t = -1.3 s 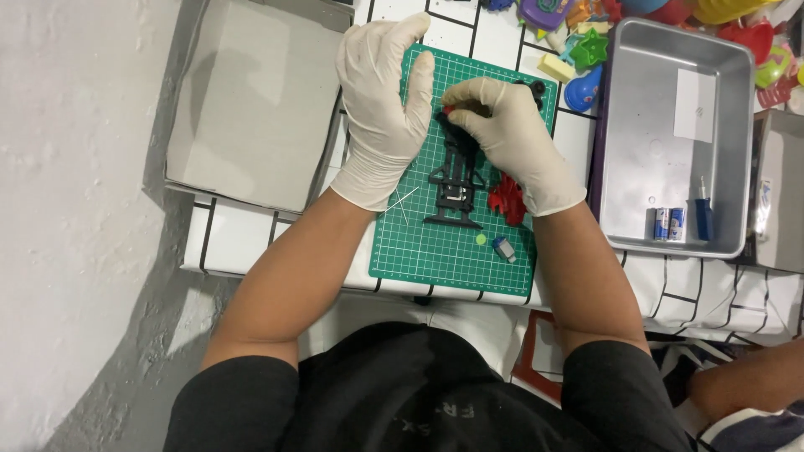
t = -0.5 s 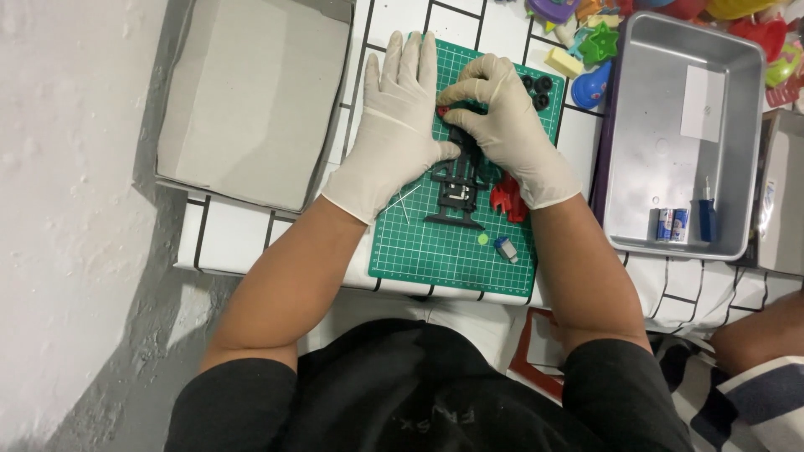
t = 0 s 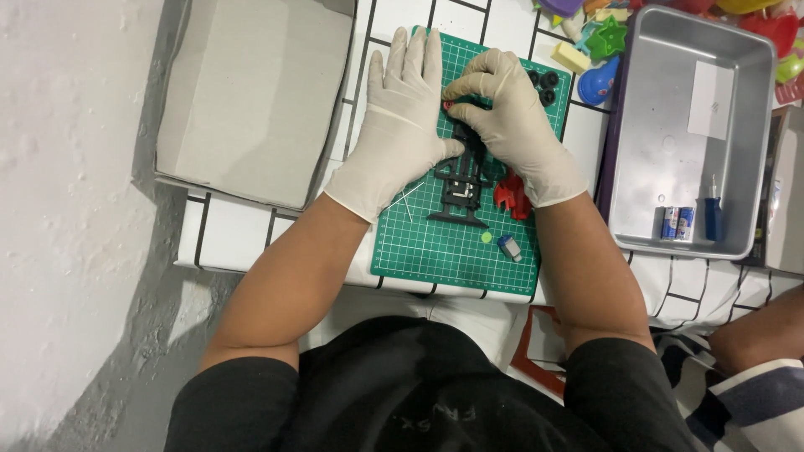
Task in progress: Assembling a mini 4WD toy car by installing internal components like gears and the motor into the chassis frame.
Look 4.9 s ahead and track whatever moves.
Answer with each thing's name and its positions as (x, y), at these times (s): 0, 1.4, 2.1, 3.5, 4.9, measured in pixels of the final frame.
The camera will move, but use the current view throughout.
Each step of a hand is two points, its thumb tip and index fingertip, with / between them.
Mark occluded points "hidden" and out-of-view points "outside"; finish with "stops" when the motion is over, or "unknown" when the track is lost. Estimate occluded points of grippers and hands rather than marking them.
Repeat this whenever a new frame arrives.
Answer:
left hand: (464, 149)/(433, 32) (428, 57)/outside (452, 132)/(443, 44) (464, 150)/(440, 50) (464, 155)/(439, 51)
right hand: (448, 107)/(443, 97) (419, 161)/(425, 150) (462, 99)/(461, 96) (449, 98)/(448, 92) (460, 107)/(458, 94)

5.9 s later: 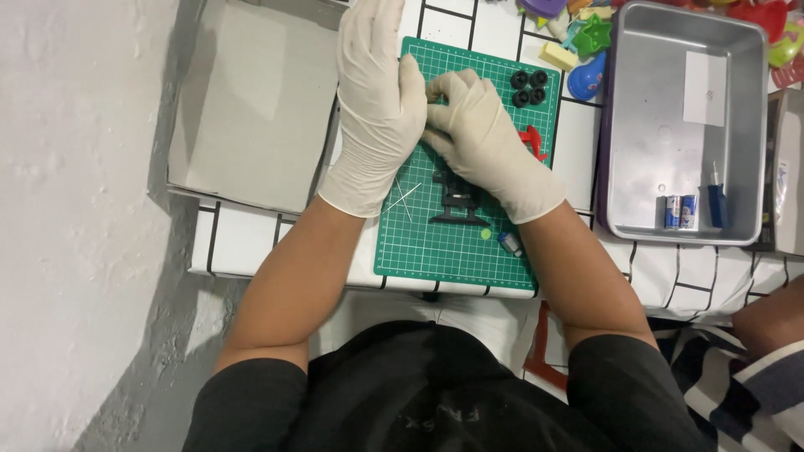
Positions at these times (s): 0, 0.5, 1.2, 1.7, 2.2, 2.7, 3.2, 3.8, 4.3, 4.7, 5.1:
red guide roller: hidden hidden (505, 217) (482, 217) stops
left hand: (401, 54)/outside (414, 63)/outside (469, 202)/(481, 96) (461, 193)/(473, 99) (460, 193)/(471, 98) (465, 193)/(472, 94) (419, 141)/(416, 153) (464, 169)/(469, 170) (522, 274)/(525, 260) (524, 297)/(533, 272) (529, 311)/(555, 269)
right hand: (418, 130)/(423, 114) (417, 133)/(420, 126) (501, 224)/(505, 212) (483, 217)/(483, 213) (482, 217)/(483, 211) (475, 225)/(505, 227) (530, 210)/(531, 199) (528, 229)/(538, 212) (516, 269)/(528, 263) (507, 288)/(518, 280) (501, 296)/(511, 284)

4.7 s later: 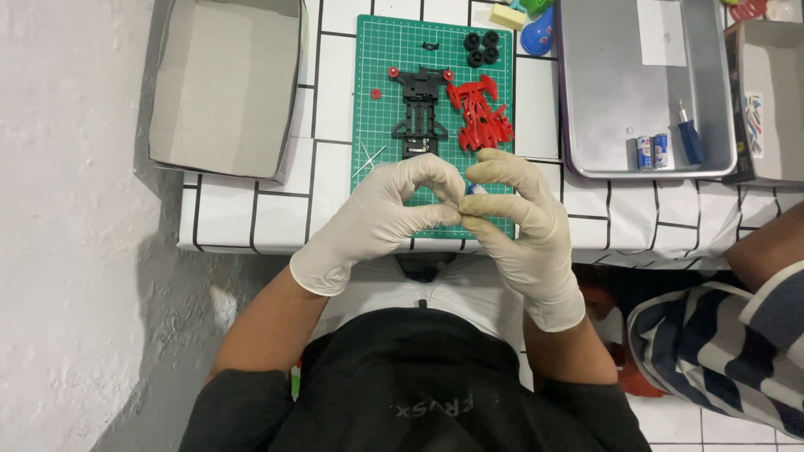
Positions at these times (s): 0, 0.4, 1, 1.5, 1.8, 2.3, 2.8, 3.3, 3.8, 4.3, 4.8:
left hand: (469, 219)/(473, 193) (470, 227)/(487, 182) (426, 191)/(431, 134) (424, 178)/(428, 144) (410, 167)/(425, 142) (414, 173)/(426, 143) (414, 174)/(425, 143) (414, 175)/(423, 142) (414, 175)/(423, 139) (414, 177)/(425, 131) (415, 177)/(427, 130)
right hand: (455, 216)/(463, 205) (451, 225)/(457, 210) (453, 175)/(455, 170) (452, 168)/(452, 165) (442, 158)/(445, 156) (449, 164)/(447, 164) (448, 158)/(446, 160) (452, 168)/(448, 166) (446, 168)/(446, 163) (442, 162)/(448, 163) (447, 176)/(450, 160)

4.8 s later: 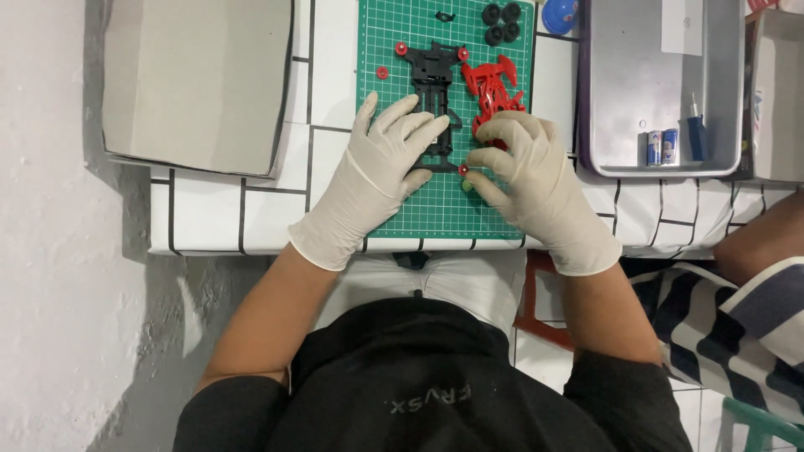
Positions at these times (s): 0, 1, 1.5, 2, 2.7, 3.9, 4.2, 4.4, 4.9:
red guide roller: (382, 73) (416, 134) (437, 172) (415, 169) (398, 169) stops
left hand: (427, 173)/(445, 122) (391, 66)/(404, 68) (443, 168)/(440, 165) (405, 170)/(396, 107) (392, 172)/(395, 108) (401, 166)/(400, 132) (401, 165)/(400, 131) (401, 165)/(400, 132) (415, 180)/(410, 146)
right hand: (465, 175)/(471, 159) (533, 149)/(532, 137) (428, 178)/(442, 156) (414, 168)/(414, 155) (400, 173)/(396, 159) (515, 161)/(517, 151) (516, 159)/(517, 152) (519, 159)/(519, 152) (491, 203)/(499, 181)

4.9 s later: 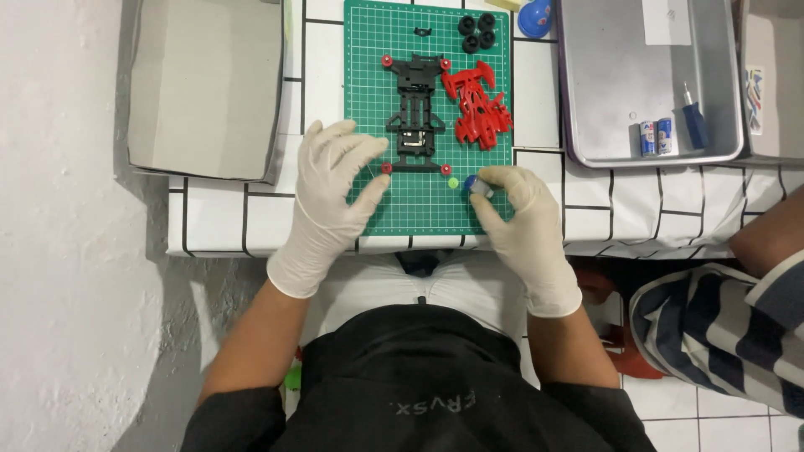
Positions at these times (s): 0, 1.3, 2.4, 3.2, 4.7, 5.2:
small silver and blue motor: (477, 186) (422, 134) (413, 138) stops
left hand: (390, 177)/(385, 147) (402, 155)/(406, 106) (401, 158)/(405, 118) (401, 157)/(401, 120) (375, 111)/(387, 97) (377, 145)/(362, 145)
right hand: (471, 198)/(476, 176) (425, 145)/(419, 127) (420, 140)/(412, 131) (428, 132)/(421, 136) (512, 123)/(509, 111) (518, 124)/(513, 110)

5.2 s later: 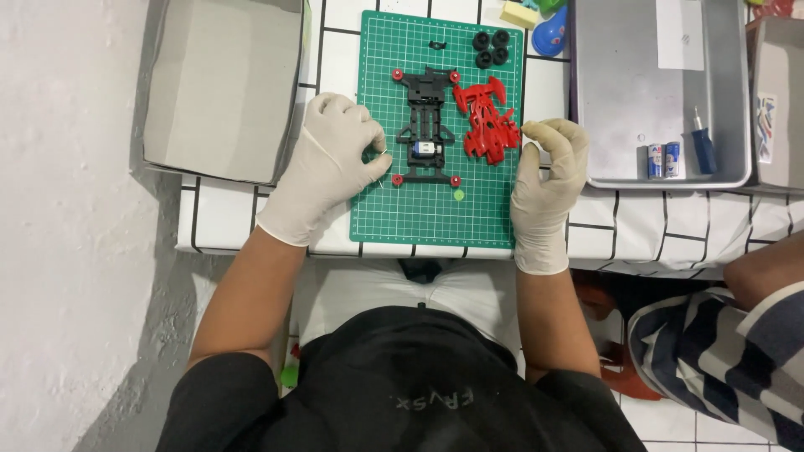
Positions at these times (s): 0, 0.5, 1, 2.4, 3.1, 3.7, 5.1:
black toy car chassis: (426, 127) (426, 127) (426, 127) (426, 127) (426, 127) (426, 127) (405, 143)
red guide roller: (455, 181) (455, 181) (455, 181) (455, 181) (455, 181) (455, 181) (459, 158)
red guide roller: (397, 180) (397, 180) (397, 180) (397, 180) (397, 180) (397, 180) (418, 198)
thin metal axle: hidden hidden hidden (473, 39) (472, 42) (470, 57) outside
black toy wheel: (482, 59) (482, 59) (482, 59) (456, 30) (462, 35) (463, 49) (531, 37)
left hand: (389, 153)/(375, 153) (461, 88)/(453, 106) (520, 17)/(512, 28) (454, 29)/(453, 27) (465, 32)/(472, 12) (473, 52)/(473, 26) (377, 126)/(395, 109)
right hand: (530, 142)/(527, 128) (503, 114)/(505, 84) (572, 7)/(568, 3) (491, 49)/(482, 37) (487, 49)/(480, 39) (483, 64)/(474, 56) (526, 32)/(526, 13)

